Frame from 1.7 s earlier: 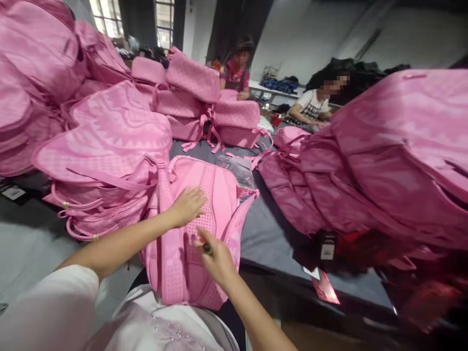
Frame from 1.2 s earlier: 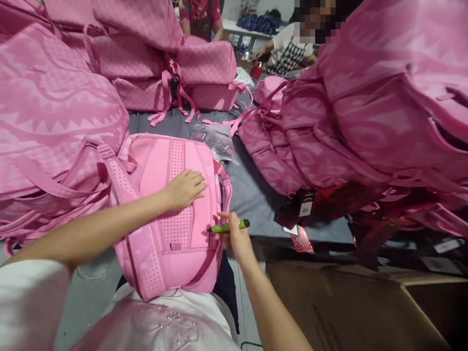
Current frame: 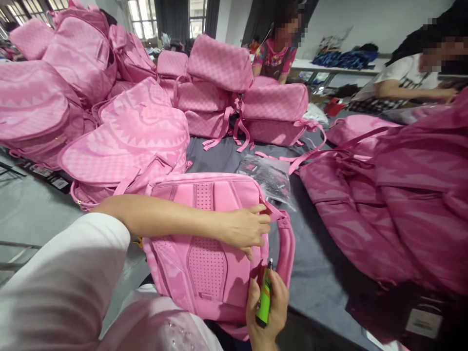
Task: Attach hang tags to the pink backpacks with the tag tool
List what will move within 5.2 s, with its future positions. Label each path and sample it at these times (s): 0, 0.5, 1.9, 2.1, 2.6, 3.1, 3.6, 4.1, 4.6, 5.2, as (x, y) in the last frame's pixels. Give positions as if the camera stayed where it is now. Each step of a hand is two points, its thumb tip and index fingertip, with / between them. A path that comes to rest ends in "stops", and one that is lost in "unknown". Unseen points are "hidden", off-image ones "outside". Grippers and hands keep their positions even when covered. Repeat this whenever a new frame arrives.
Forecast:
pink backpack: (212, 244) (208, 235) (222, 244) (203, 227) (200, 217) (200, 215) (200, 215) (199, 216) (211, 230) (237, 321)
green pen-shaped tool: (265, 297) (260, 279) (312, 294) (299, 279) (287, 270) (287, 258) (298, 261) (283, 261) (288, 256) (286, 318)
left hand: (257, 256)/(256, 242) (247, 235)/(242, 222) (251, 249)/(240, 244) (250, 244)/(242, 239) (249, 238)/(243, 241) (246, 237)/(240, 241) (247, 239)/(241, 243) (248, 236)/(242, 239) (238, 229)/(234, 224) (238, 267)/(227, 268)
right hand: (250, 277)/(266, 268) (251, 268)/(266, 260) (290, 274)/(279, 273) (280, 255)/(273, 255) (261, 246)/(262, 248) (261, 239)/(259, 244) (269, 242)/(265, 245) (259, 244)/(258, 244) (269, 244)/(262, 249) (267, 284)/(260, 265)

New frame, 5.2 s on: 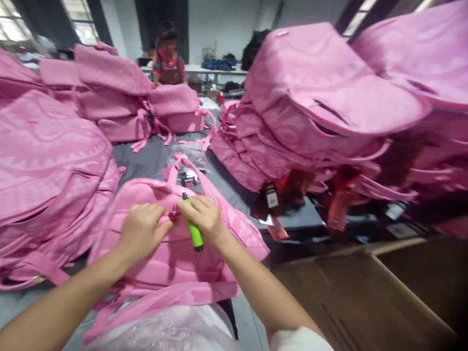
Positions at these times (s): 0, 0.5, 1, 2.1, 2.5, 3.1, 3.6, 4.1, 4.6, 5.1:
pink backpack: (172, 249) (170, 242) (170, 233) stops
green pen-shaped tool: (193, 226) (176, 229) (188, 223) (185, 210) (187, 215) (181, 211) stops
left hand: (167, 219)/(162, 225) (166, 206)/(171, 176) (175, 215)/(184, 179) (175, 203)/(182, 181) (171, 202)/(184, 179) (169, 202)/(181, 178) stops
right hand: (181, 216)/(171, 206) (171, 218)/(162, 209) (177, 221)/(176, 204) (177, 214)/(175, 212) (183, 214)/(177, 210) (173, 212)/(171, 209) stops

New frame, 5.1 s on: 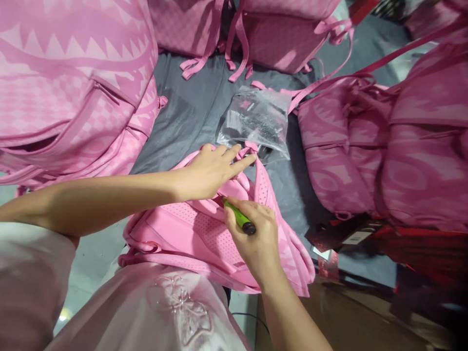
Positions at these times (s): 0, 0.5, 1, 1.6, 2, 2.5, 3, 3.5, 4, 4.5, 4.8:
pink backpack: (212, 229) (215, 232) (219, 241) (220, 243) (217, 237) (213, 231) (211, 231) (216, 227) stops
green pen-shaped tool: (238, 216) (231, 220) (225, 232) (218, 228) (219, 222) (213, 214) (210, 213) (198, 208) (197, 203) (205, 206) (203, 206)
left hand: (221, 182)/(254, 155) (196, 188)/(246, 150) (195, 190)/(241, 151) (184, 186)/(227, 156) (175, 188)/(199, 140) (180, 183)/(205, 143) (173, 182)/(204, 144) (178, 179)/(205, 143) (177, 177)/(204, 144) (173, 186)/(203, 143) (173, 182)/(203, 147)
right hand: (224, 206)/(221, 198) (216, 210)/(215, 204) (212, 227)/(204, 218) (207, 222)/(200, 212) (208, 222)/(206, 215) (204, 212)/(203, 201) (199, 210)/(197, 198) (186, 210)/(186, 193) (188, 205)/(182, 192) (197, 206)/(192, 192) (194, 206)/(185, 192)

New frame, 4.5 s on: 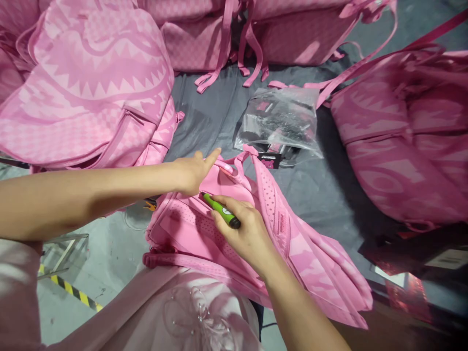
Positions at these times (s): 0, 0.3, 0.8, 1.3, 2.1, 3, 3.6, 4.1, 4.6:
pink backpack: (238, 234) (238, 234) (239, 231) (240, 233) (238, 233) (231, 234) (227, 230) (226, 238) (218, 241)
green pen-shaped tool: (222, 211) (220, 211) (220, 209) (220, 213) (220, 208) (279, 176) (302, 162) (309, 179) (262, 211)
black tag with pink logo: (270, 160) (270, 160) (270, 160) (270, 160) (270, 160) (270, 160) (266, 155) (275, 157) (212, 208)
left hand: (191, 192)/(218, 149) (191, 188)/(219, 153) (193, 188)/(219, 155) (191, 187)/(219, 155) (192, 186)/(219, 155) (192, 184)/(217, 153) (196, 189)/(216, 152) (200, 190)/(217, 154) (184, 211)/(181, 175)
right hand: (214, 211)/(209, 197) (211, 211)/(202, 197) (210, 210)/(199, 196) (211, 211)/(201, 197) (211, 210)/(199, 194) unknown

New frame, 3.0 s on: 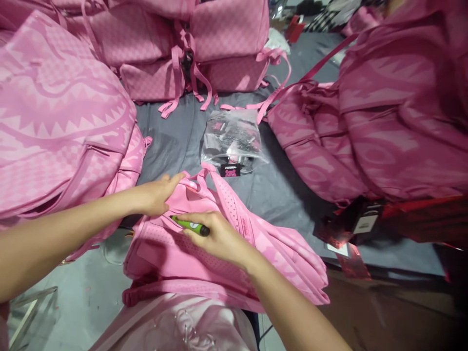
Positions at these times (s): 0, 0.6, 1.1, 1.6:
pink backpack: (208, 249) (204, 245) (204, 254) (196, 258)
green pen-shaped tool: (239, 186) (255, 171) (250, 190) (228, 221)
black tag with pink logo: (230, 170) (228, 168) (225, 175) (186, 227)
left hand: (166, 206)/(185, 174) (171, 210)/(184, 173) (174, 211)/(185, 175) (161, 235)/(154, 200)

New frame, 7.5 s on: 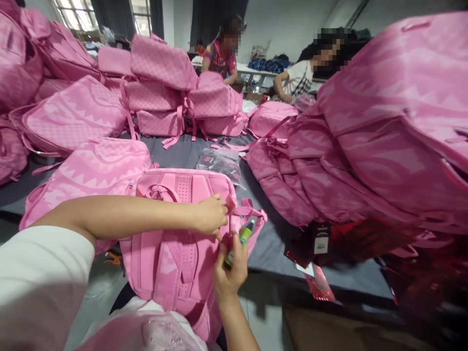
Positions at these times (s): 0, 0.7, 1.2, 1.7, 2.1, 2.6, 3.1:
pink backpack: (179, 249) (186, 234) (190, 236) (186, 229) (183, 231) (181, 225) (180, 228)
green pen-shaped tool: (241, 242) (242, 243) (238, 236) (223, 224) (218, 225) (211, 191) (260, 231)
left hand: (225, 238)/(219, 224) (227, 211)/(218, 211) (210, 215)/(218, 204) (217, 214)/(213, 215) (215, 216)/(211, 214) (197, 181)/(191, 173) (216, 230)/(218, 214)
right hand: (226, 248)/(239, 235) (230, 245)/(239, 232) (241, 230)/(233, 220) (230, 225)/(219, 216) (220, 220)/(218, 219) (211, 186)/(207, 188) (272, 224)/(258, 217)

